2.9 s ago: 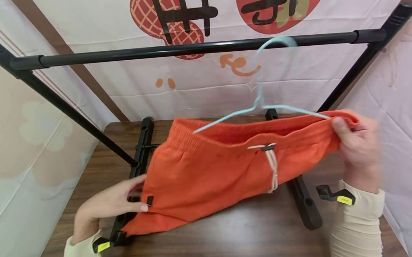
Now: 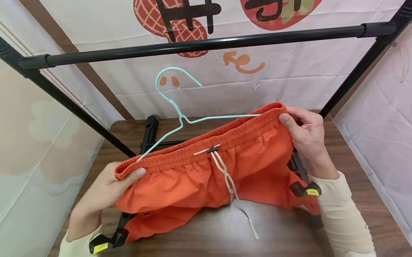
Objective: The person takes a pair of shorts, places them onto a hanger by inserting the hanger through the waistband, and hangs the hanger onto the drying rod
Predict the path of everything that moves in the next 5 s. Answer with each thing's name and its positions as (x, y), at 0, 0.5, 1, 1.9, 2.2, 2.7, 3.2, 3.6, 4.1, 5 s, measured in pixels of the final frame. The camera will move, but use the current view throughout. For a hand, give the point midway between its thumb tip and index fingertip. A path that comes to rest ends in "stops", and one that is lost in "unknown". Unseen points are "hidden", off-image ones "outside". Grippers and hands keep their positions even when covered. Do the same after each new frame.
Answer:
orange drawstring shorts: (209, 175) (208, 180) (203, 177) (202, 162) (197, 143) (177, 138) (152, 142) (142, 148) (138, 155) (142, 161)
light blue hanger: (182, 119) (189, 123) (176, 121) (175, 99) (160, 75) (129, 72) (96, 77) (85, 87) (79, 103) (86, 104)
left hand: (139, 175) (142, 176) (132, 176) (130, 159) (129, 146) (110, 140) (86, 146) (74, 154) (74, 172) unknown
right hand: (267, 113) (264, 118) (331, 97) (311, 100) stops

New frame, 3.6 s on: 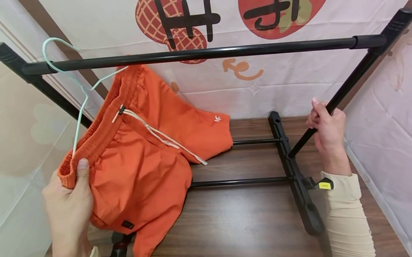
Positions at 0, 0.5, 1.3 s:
orange drawstring shorts: (142, 151) (137, 158) (140, 165)
light blue hanger: (86, 91) (81, 107) (87, 108)
left hand: (75, 157) (73, 175) unknown

